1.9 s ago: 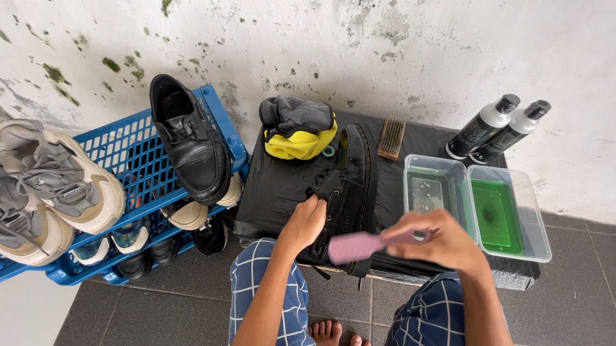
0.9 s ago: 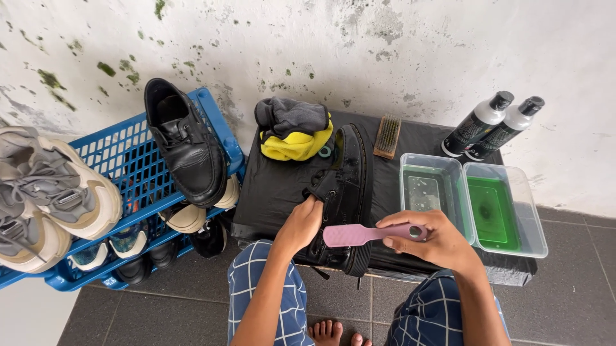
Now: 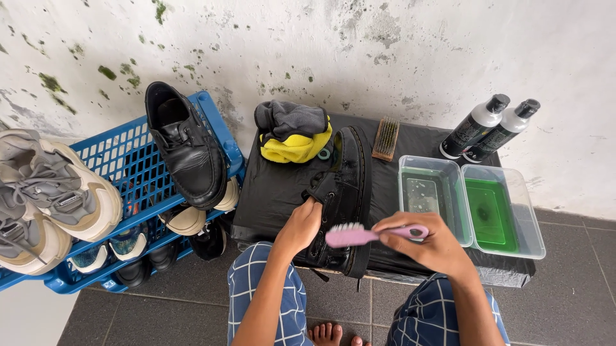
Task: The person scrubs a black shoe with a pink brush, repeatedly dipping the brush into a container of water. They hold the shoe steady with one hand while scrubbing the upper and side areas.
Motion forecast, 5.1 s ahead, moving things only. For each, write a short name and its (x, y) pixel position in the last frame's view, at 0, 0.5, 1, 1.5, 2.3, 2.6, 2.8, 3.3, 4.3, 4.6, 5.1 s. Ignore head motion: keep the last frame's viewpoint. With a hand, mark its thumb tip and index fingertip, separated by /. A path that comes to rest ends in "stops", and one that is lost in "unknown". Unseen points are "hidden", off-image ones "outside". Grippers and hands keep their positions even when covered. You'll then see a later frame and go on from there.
pink scrub brush: (373, 235) (363, 248) (366, 244) (376, 233) (364, 249) (365, 248) (366, 243) (358, 254) (368, 256) (363, 256) (379, 226)
right hand: (386, 238)/(377, 232) (373, 251)/(359, 245) (374, 245)/(361, 241) (387, 233)/(380, 239) (371, 247)/(370, 263) (374, 247)/(372, 262) (377, 242)/(372, 256) (368, 256)/(360, 263) (378, 257)/(374, 264) (372, 256)/(367, 264) (396, 231)/(384, 222)

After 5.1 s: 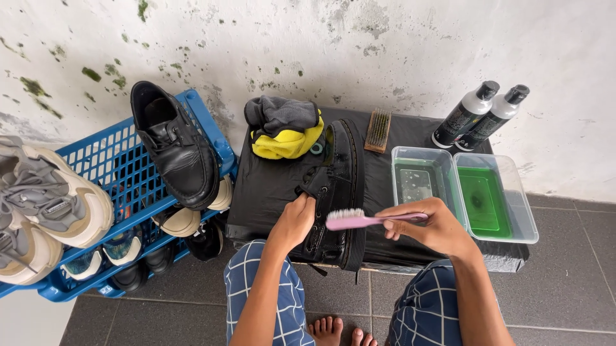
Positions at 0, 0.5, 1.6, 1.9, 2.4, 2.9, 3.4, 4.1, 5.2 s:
pink scrub brush: (373, 220) (374, 220) (371, 220) (371, 221) (372, 222) (371, 221) (373, 216) (373, 216) (364, 240)
left hand: (308, 204)/(316, 199) (313, 202)/(317, 212) (308, 207)/(321, 201) (310, 203)/(322, 203) (314, 203)/(321, 192) (318, 203)/(325, 186) (326, 211)/(332, 195) (341, 220)/(344, 207) (333, 219)/(331, 215)
right hand: (390, 224)/(378, 216) (387, 223)/(369, 211) (377, 231)/(366, 212) (378, 232)/(367, 212) (378, 233)/(366, 214) (381, 233)/(366, 214) (383, 226)/(370, 205) (384, 226)/(370, 207) (375, 248)/(356, 237)

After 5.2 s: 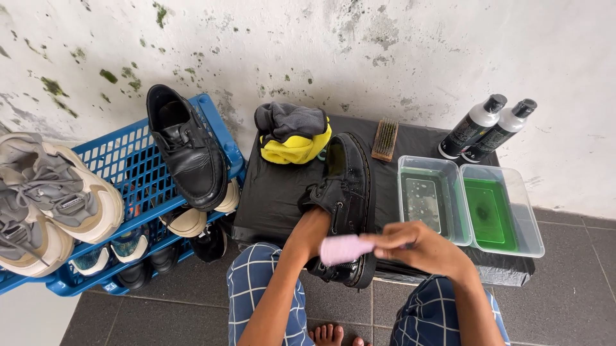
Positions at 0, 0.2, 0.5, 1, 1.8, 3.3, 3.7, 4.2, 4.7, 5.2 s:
pink scrub brush: (368, 245) (371, 238) (371, 234) (365, 260) (375, 232) (378, 225) (379, 210) (380, 208) (381, 205) (373, 225)
left hand: (337, 223)/(335, 220) (329, 226)/(329, 225) (343, 224)/(341, 219) (342, 222)/(341, 214) (341, 225)/(337, 219) (344, 227)/(338, 212) (348, 230)/(343, 216) (346, 227)/(341, 227) stops
right hand: (379, 253)/(360, 242) (382, 249)/(362, 237) (382, 244)/(365, 230) (376, 264)/(357, 257) (386, 241)/(371, 225) (391, 230)/(374, 208) (395, 218)/(385, 194) (396, 220)/(383, 203) (395, 222)/(384, 200) (387, 238)/(372, 219)

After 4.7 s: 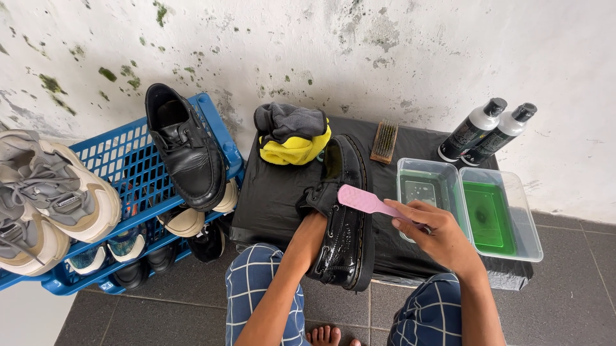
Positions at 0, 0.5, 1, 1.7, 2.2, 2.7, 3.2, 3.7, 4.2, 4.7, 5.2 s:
pink scrub brush: (382, 208) (374, 227) (377, 186) (373, 208) (367, 227) (374, 209) (372, 221) (397, 194) (386, 201) (374, 187) (374, 190)
left hand: (344, 228)/(340, 227) (343, 227)/(334, 224) (346, 231)/(336, 232) (342, 230)/(340, 225) (338, 233)/(336, 222) (349, 241)/(342, 227) (346, 230)/(338, 218) (344, 234)/(338, 218) (346, 236)/(339, 222) (343, 225)/(335, 225) (323, 230)/(319, 231)
right hand: (396, 224)/(385, 202) (388, 241)/(373, 222) (388, 209)/(380, 191) (385, 224)/(372, 203) (380, 246)/(368, 232) (383, 229)/(370, 214) (385, 243)/(372, 216) (402, 218)/(398, 192) (398, 209)/(386, 193) (382, 189)/(375, 179) (379, 197)/(372, 186)

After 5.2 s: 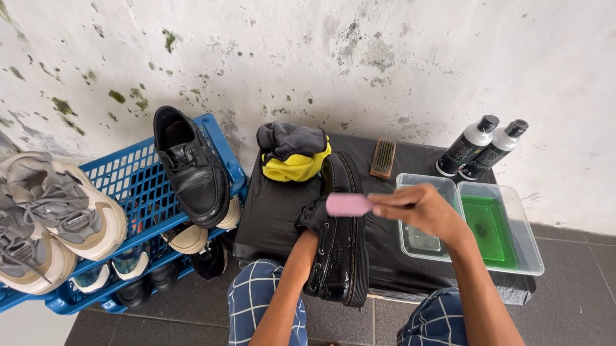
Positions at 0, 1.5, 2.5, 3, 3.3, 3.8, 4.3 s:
pink scrub brush: (371, 206) (362, 189) (374, 229) (366, 252) (362, 247) (350, 278) (355, 253)
left hand: (324, 245)/(320, 245) (332, 239)/(332, 244) (307, 264)/(307, 267) (304, 271)/(304, 273) (304, 275)/(303, 277) (303, 278)/(303, 278) (301, 280)/(301, 280)
right hand: (375, 212)/(369, 202) (366, 197)/(362, 189) (380, 232)/(372, 227) (373, 258)/(379, 254) (367, 250)/(373, 251) (357, 278)/(357, 277) (360, 256)/(362, 256)

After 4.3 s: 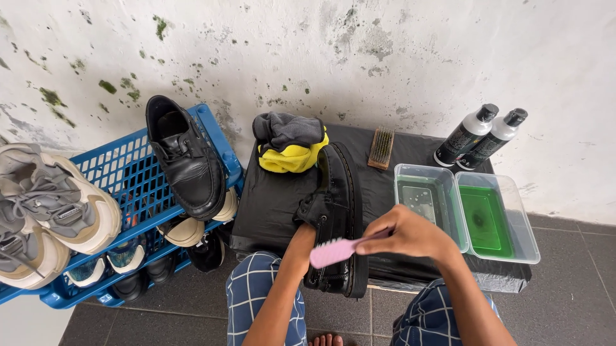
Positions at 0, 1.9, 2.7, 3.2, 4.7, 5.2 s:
pink scrub brush: (353, 246) (372, 250) (397, 250) (424, 232) (424, 237) (419, 243)
black leather lace-up shoe: (335, 218) (332, 219) (343, 222) (346, 238) (341, 189) (336, 187)
left hand: (298, 272)/(298, 272) (320, 239)/(318, 240) (338, 256)/(336, 275) (354, 285)/(355, 268) (367, 123)/(359, 141) (371, 131)/(360, 136)
right hand: (359, 249)/(361, 250) (379, 258)/(388, 263) (401, 262)/(403, 268) (424, 249)/(422, 251) (426, 250)/(430, 264) (421, 256)/(422, 260)

